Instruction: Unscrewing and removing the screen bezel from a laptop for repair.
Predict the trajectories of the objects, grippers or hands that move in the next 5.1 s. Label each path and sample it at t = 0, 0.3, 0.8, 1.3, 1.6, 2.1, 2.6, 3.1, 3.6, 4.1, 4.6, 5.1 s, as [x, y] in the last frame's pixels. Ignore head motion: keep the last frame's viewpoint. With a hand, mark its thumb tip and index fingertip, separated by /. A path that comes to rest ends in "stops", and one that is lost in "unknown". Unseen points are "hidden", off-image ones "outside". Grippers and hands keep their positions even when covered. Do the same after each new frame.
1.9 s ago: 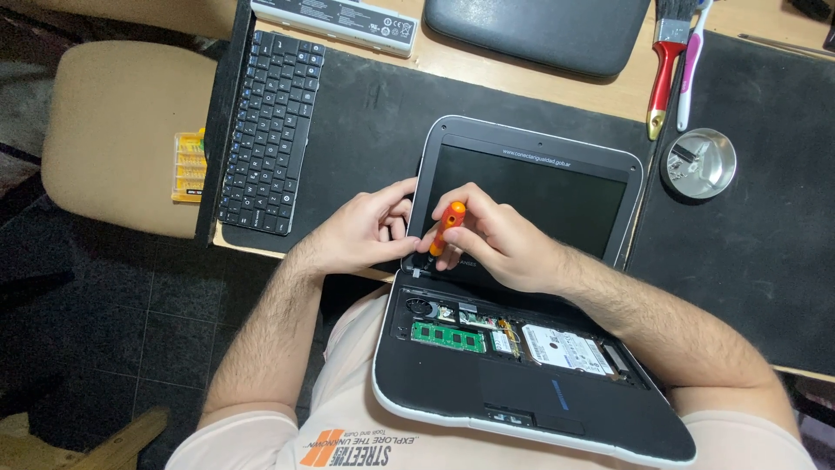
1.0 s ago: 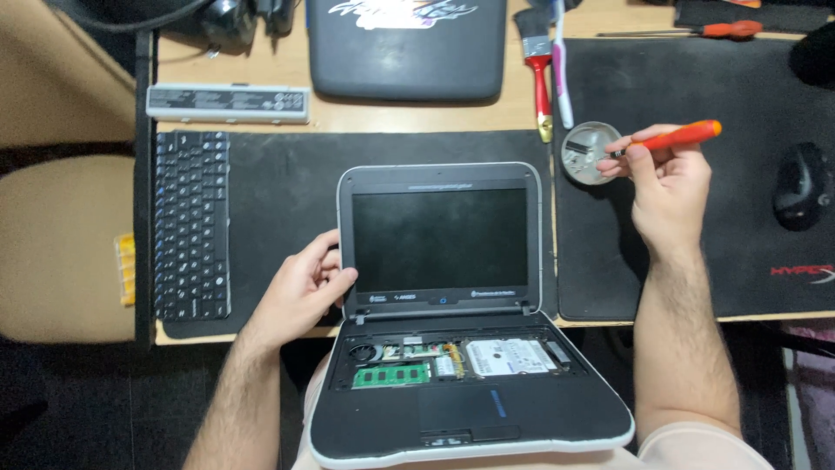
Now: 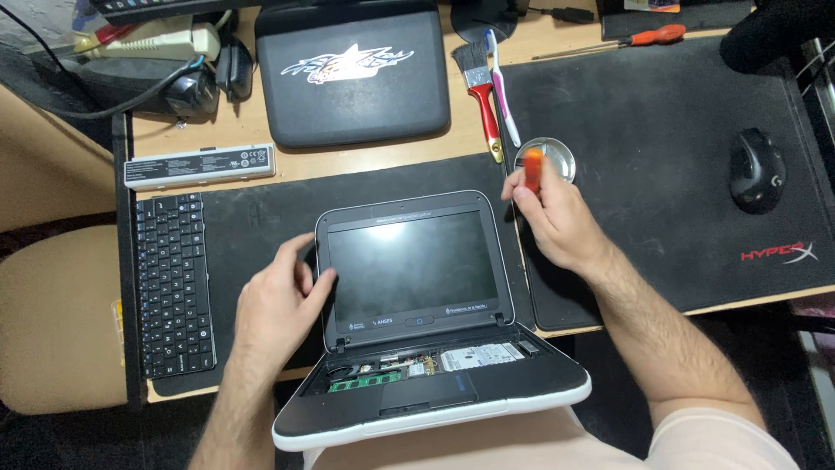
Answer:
red and orange stubby screwdriver: [532, 172] [514, 147] [517, 157] [506, 171] [506, 171] [506, 169] [505, 169] [486, 186] [498, 167] [503, 161] [499, 166] [492, 173]
left hand: [330, 275]/[311, 237] [360, 225]/[354, 204] [359, 220]/[370, 211] [359, 227]/[371, 219] [357, 225]/[370, 218] [356, 225]/[368, 218] [356, 226]/[368, 218] [356, 227]/[368, 218] [358, 228]/[368, 219] [351, 226]/[361, 219] stops
right hand: [517, 184]/[517, 188] [510, 184]/[521, 150] [500, 170]/[496, 167] [484, 190]/[505, 133] [484, 184]/[507, 137] [481, 185]/[507, 141] [480, 188]/[507, 137] [473, 197]/[481, 168] [477, 187]/[501, 120] [478, 183]/[506, 122] [477, 185]/[498, 124] [472, 201]/[486, 135]

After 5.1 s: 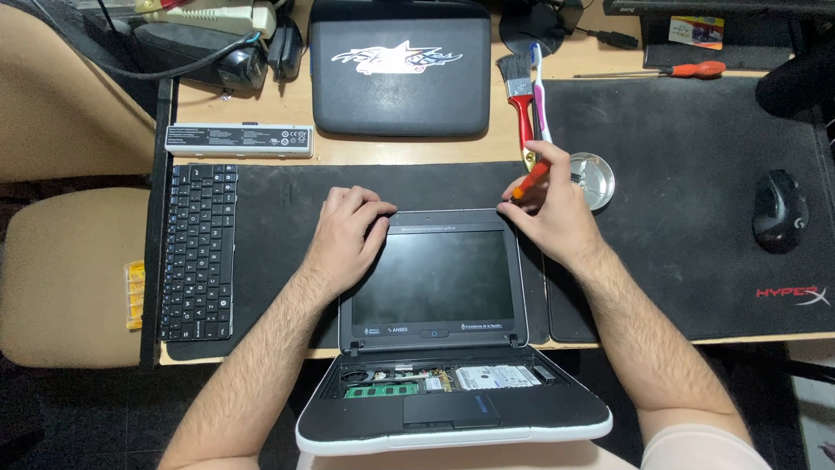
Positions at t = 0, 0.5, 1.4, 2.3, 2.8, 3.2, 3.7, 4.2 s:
red and orange stubby screwdriver: [530, 181] [541, 176] [359, 169] [344, 174] [399, 161] [420, 167] [415, 172] [410, 170]
left hand: [383, 217]/[393, 212] [374, 212]/[390, 206] [335, 231]/[339, 225] [334, 234]/[341, 226] [352, 238]/[350, 216] [378, 232]/[372, 213] stops
right hand: [505, 207]/[529, 144] [513, 203]/[549, 134] [354, 206]/[345, 141] [348, 211]/[318, 150] [392, 198]/[387, 126] [409, 202]/[413, 135] [404, 204]/[405, 144] [403, 206]/[396, 142]

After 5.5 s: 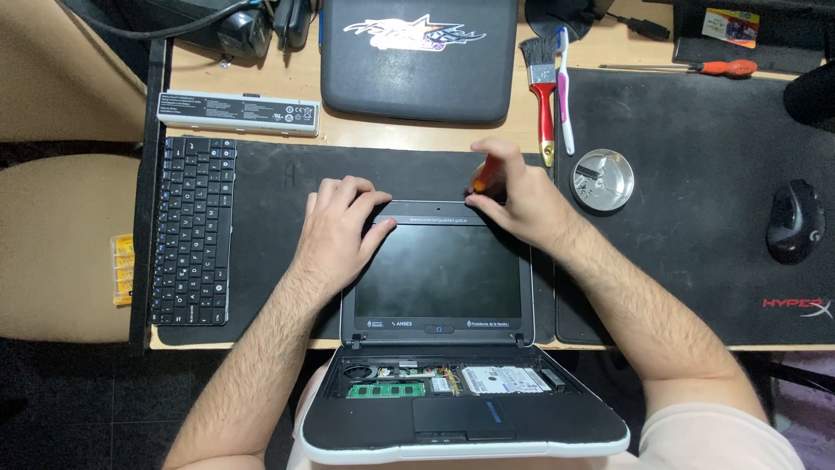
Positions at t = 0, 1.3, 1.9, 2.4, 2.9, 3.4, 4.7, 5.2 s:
red and orange stubby screwdriver: [484, 175] [582, 237] [553, 246] [589, 238] [584, 284] [573, 293] [488, 159] [505, 142]
left hand: [390, 221]/[386, 201] [469, 223]/[471, 198] [480, 226]/[471, 202] [479, 227]/[471, 201] [478, 226]/[471, 200] [478, 225]/[471, 200] [427, 227]/[407, 198] [427, 226]/[392, 193]
right hand: [474, 200]/[478, 148] [547, 246]/[599, 214] [540, 253]/[561, 236] [548, 248]/[593, 225] [547, 290]/[592, 273] [543, 295]/[577, 284] [507, 176]/[509, 166] [464, 226]/[484, 199]

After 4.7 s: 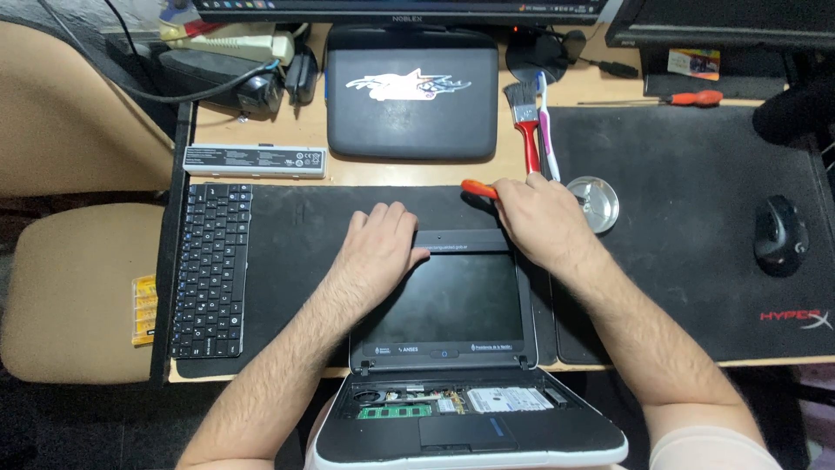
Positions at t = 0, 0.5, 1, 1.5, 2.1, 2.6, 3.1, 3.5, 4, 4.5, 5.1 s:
red and orange stubby screwdriver: [483, 191] [497, 175] stops
black screen bezel frame: [442, 296] [439, 297] [439, 299] [439, 301] [438, 301] [440, 300] [442, 304] [449, 306] [449, 307] [450, 306] [454, 280]
left hand: [429, 256]/[409, 230] [429, 255]/[395, 226] [431, 259]/[383, 235] [407, 264]/[362, 242] [382, 265]/[345, 253] [369, 297]/[342, 283] [365, 324]/[348, 329] [371, 321]/[355, 309] [372, 328]/[355, 311] [379, 336]/[356, 325] [359, 306]/[341, 278]
right hand: [501, 205]/[502, 196] [464, 253]/[481, 227] [466, 256]/[495, 230] [493, 255]/[511, 232] [511, 278]/[525, 241] [514, 292]/[531, 252] [513, 296]/[533, 278] [519, 306]/[543, 289] [519, 328]/[542, 302] [523, 339]/[542, 312] [544, 324]/[567, 284]

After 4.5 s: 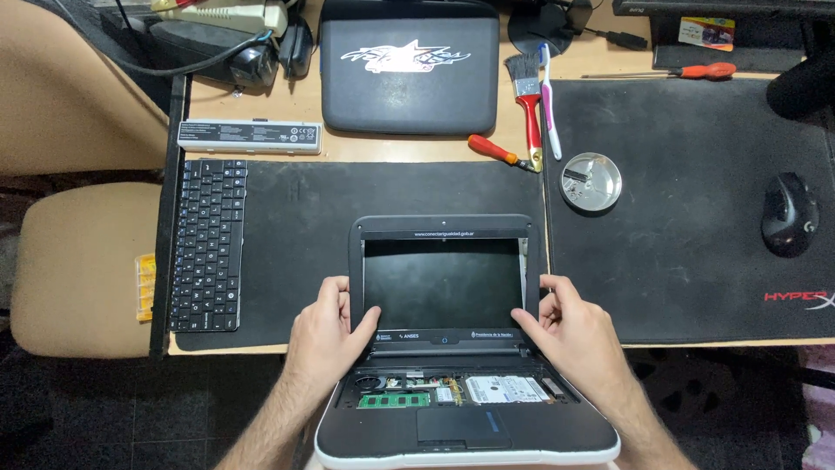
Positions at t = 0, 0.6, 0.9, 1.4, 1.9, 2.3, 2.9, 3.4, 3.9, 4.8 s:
red and orange stubby screwdriver: [496, 151] [496, 151] [496, 151] [496, 151] [496, 151] [496, 151] [490, 148] [529, 146] [440, 255] [407, 260]
small black and white laptop: [447, 354] [448, 329] [446, 317] [445, 315] [444, 316] [440, 315] [439, 312] [442, 316] [449, 317] [448, 319]
black screen bezel frame: [445, 283] [447, 256] [446, 238] [446, 243] [440, 242] [431, 238] [431, 235] [434, 241] [441, 239] [442, 243]
left hand: [374, 312]/[351, 302] [352, 281]/[334, 253] [372, 284]/[331, 240] [374, 312]/[365, 296] [374, 314]/[365, 297] [368, 312]/[358, 299] [366, 307]/[360, 287] [364, 312]/[360, 297] [368, 315]/[361, 301] [367, 315]/[360, 305]
right hand: [518, 317]/[537, 290] [538, 301]/[563, 260] [529, 279]/[554, 253] [539, 282]/[548, 262] [561, 215]/[551, 208] [498, 200]/[501, 168] [486, 161]/[494, 132] [531, 162]/[529, 125] [421, 278]/[423, 234] [399, 272]/[385, 232]

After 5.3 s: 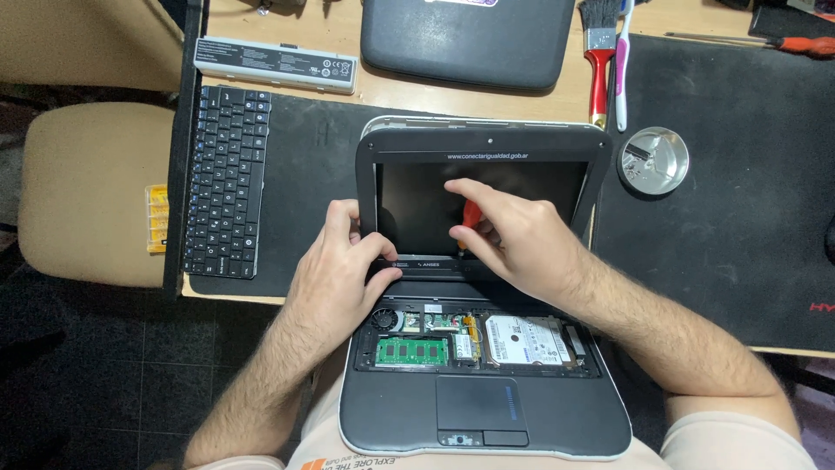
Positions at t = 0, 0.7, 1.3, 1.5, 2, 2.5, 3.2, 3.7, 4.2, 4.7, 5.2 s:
red and orange stubby screwdriver: [470, 219] [482, 223] [478, 230] [489, 218] [503, 242] [613, 206] stops
black screen bezel frame: [479, 206] [479, 207] [477, 207] [476, 207] [482, 214] [476, 210] [495, 321] [486, 356] [486, 356] [488, 340] [501, 193]
left hand: [394, 273]/[386, 263] [392, 273]/[385, 262] [393, 273]/[387, 262] [393, 272]/[386, 261] [390, 273]/[387, 261] [368, 256]/[351, 201] [370, 284]/[380, 287] [361, 297]/[372, 306] [362, 298]/[372, 307] [351, 293]/[369, 300] [379, 234]/[393, 207]
right hand: [459, 229]/[451, 184] [472, 231]/[467, 185] [474, 240]/[458, 196] [480, 226]/[477, 177] [497, 252]/[482, 211] [604, 224]/[621, 179] [588, 314]/[562, 288] [525, 261]/[497, 255] [513, 270]/[486, 261] [594, 299]/[572, 283] [602, 246]/[599, 221]

